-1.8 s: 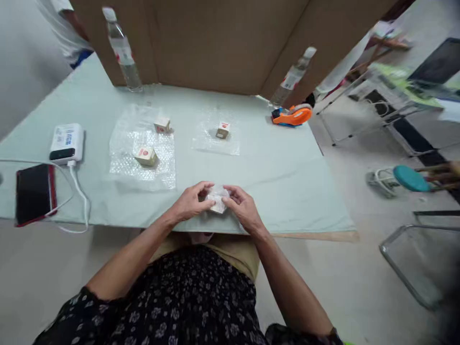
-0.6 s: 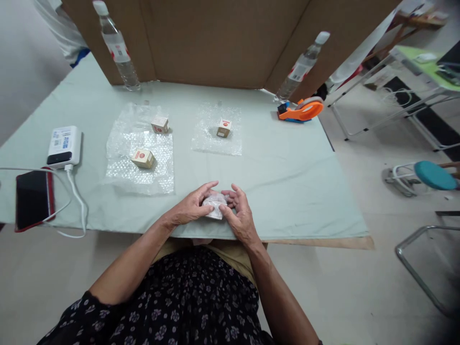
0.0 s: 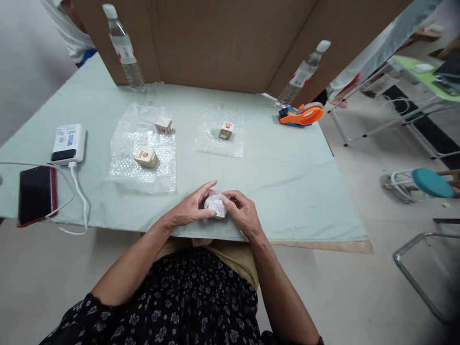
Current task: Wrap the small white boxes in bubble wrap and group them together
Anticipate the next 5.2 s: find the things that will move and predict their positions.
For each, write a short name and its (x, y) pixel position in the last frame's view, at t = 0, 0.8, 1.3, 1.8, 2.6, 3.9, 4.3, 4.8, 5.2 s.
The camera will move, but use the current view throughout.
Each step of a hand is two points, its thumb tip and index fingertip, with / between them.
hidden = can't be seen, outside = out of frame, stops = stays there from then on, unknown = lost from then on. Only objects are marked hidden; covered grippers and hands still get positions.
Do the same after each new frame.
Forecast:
small white box in bubble wrap: (216, 205) (215, 202) (216, 200) (215, 200) (216, 201) (278, 156) (278, 154) stops
small white box with red logo: (226, 130) (226, 130) (226, 130) (226, 130) (226, 130) (226, 130) (226, 130) (231, 144) (226, 183)
small clear bubble wrap sheet: (220, 135) (220, 135) (220, 135) (220, 135) (220, 135) (220, 135) (222, 134) (221, 142) (217, 178)
left hand: (217, 213)/(216, 182) (217, 202)/(217, 181) (216, 207)/(216, 181) (216, 203)/(216, 180) (216, 203)/(216, 179) (229, 207)/(232, 186) (216, 165)/(223, 157) (220, 164)/(224, 167) (209, 207)/(214, 207)
right hand: (223, 199)/(221, 196) (222, 199)/(216, 197) (224, 194)/(219, 195) (220, 194)/(216, 197) (226, 196)/(222, 193) (278, 152)/(279, 145) (257, 143)/(261, 134) (230, 150)/(228, 137) (226, 190)/(224, 175)

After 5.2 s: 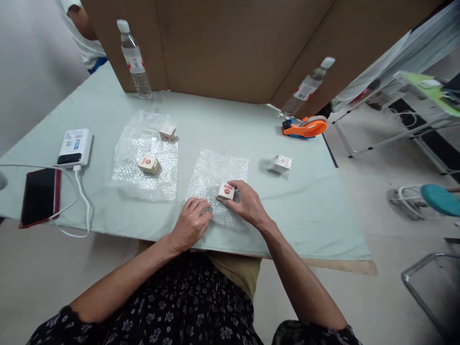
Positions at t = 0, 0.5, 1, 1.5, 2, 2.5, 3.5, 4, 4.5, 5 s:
small white box with red logo: (226, 193) (220, 195) (221, 196) (218, 205) (213, 207) (208, 204) (216, 210) (227, 215) stops
small clear bubble wrap sheet: (218, 187) (218, 186) (221, 181) (220, 188) (218, 188) (213, 188) (226, 190) (230, 195) (229, 199) (222, 193)
left hand: (208, 216)/(213, 217) (208, 219)/(213, 220) (219, 193)/(217, 194) (215, 196)/(216, 198) (213, 196)/(214, 198) (186, 208)/(182, 195) (214, 212)/(215, 211) (209, 218)/(215, 214) (208, 216)/(217, 222) (221, 218)/(221, 216)
right hand: (226, 200)/(225, 185) (219, 202)/(218, 188) (228, 203)/(229, 193) (224, 200)/(227, 203) (219, 212)/(215, 204) (216, 208)/(210, 200) (218, 211)/(213, 207) (239, 211)/(246, 204) (235, 211)/(244, 222) (234, 205)/(234, 212)

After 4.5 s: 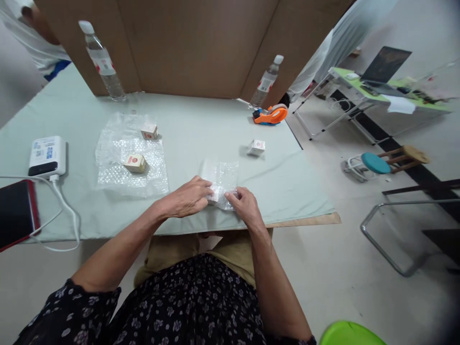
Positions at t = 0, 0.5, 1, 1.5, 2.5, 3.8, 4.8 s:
small clear bubble wrap sheet: (220, 183) (212, 179) (211, 179) (209, 178) (213, 181) (218, 184) (211, 200)
left hand: (204, 199)/(213, 203) (216, 200)/(215, 200) (215, 198)/(217, 198) (213, 199)/(217, 193) (217, 195)/(218, 190) (217, 195)/(219, 188) (207, 213)/(212, 188)
right hand: (227, 192)/(236, 200) (225, 185)/(226, 193) (220, 190)/(219, 195) (220, 201)/(213, 194) (222, 183)/(214, 180) (213, 169)/(216, 172) (215, 201)/(208, 198)

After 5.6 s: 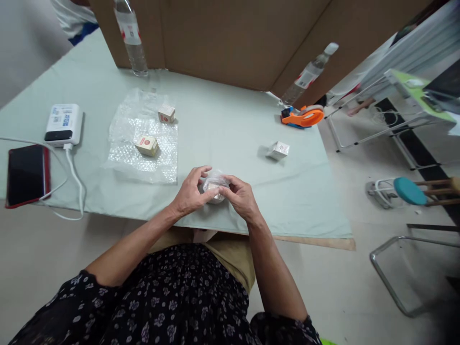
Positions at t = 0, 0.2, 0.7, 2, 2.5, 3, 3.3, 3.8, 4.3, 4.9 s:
left hand: (216, 188)/(212, 168) (214, 189)/(213, 179) (212, 189)/(213, 181) (212, 191)/(215, 183) (214, 190)/(209, 166) (215, 186)/(214, 178) (216, 195)/(217, 180) (216, 193)/(216, 178) (215, 188)/(215, 179) (207, 187)/(212, 175)
right hand: (217, 187)/(216, 180) (217, 186)/(223, 171) (219, 187)/(223, 178) (220, 186)/(215, 184) (221, 187)/(223, 178) (216, 200)/(219, 182) (215, 197)/(217, 185) (215, 175)/(215, 175) (218, 178)/(217, 181) (217, 178)/(214, 181)

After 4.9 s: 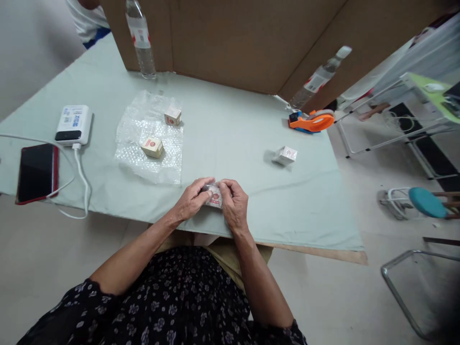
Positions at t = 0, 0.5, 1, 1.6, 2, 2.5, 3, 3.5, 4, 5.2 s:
small white box with red logo: (213, 196) (215, 196) (215, 194) (233, 185) (265, 150) (269, 148) stops
small clear bubble wrap sheet: (213, 196) (215, 194) (215, 194) (233, 185) (265, 150) stops
small cream box with red logo: (152, 147) (152, 147) (152, 147) (152, 147) (152, 147) (152, 147) (152, 147) (194, 169) (207, 193) (204, 200)
clear bubble wrap sheet: (149, 154) (149, 154) (149, 154) (149, 154) (149, 154) (149, 154) (150, 155) (187, 175) (205, 195) (204, 186)
left hand: (211, 192)/(216, 179) (212, 188)/(217, 180) (212, 188)/(216, 180) (231, 193)/(235, 174) (261, 156)/(263, 141) (248, 175)/(258, 154) (148, 175)/(155, 169) (188, 199)/(194, 200) (192, 223)/(199, 221) (195, 205)/(197, 208)
right hand: (221, 183)/(218, 186) (218, 187)/(213, 188) (220, 204)/(227, 180) (238, 199)/(251, 173) (269, 209)/(279, 196) (270, 205)/(269, 198) (166, 155)/(166, 138) (197, 175)/(198, 165) (211, 201)/(209, 188) (216, 208)/(211, 190)

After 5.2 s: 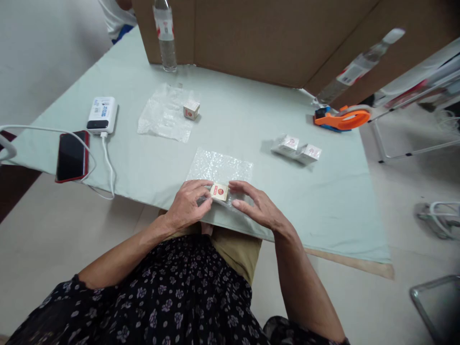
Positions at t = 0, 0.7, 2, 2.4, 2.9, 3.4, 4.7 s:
clear bubble wrap sheet: (219, 179) (220, 176) (218, 179) (220, 180) (228, 179) (234, 180) (231, 183)
left hand: (209, 197)/(211, 200) (213, 190)/(213, 194) (189, 183)/(189, 181) (196, 189)/(187, 183) (200, 187)/(195, 188) (214, 191)/(215, 190) (218, 200)/(222, 200)
right hand: (230, 201)/(226, 183) (225, 192)/(226, 196) (220, 199)/(215, 196) (220, 199)/(214, 195) (222, 199)/(212, 193) (222, 204)/(218, 202) (234, 198)/(248, 188)

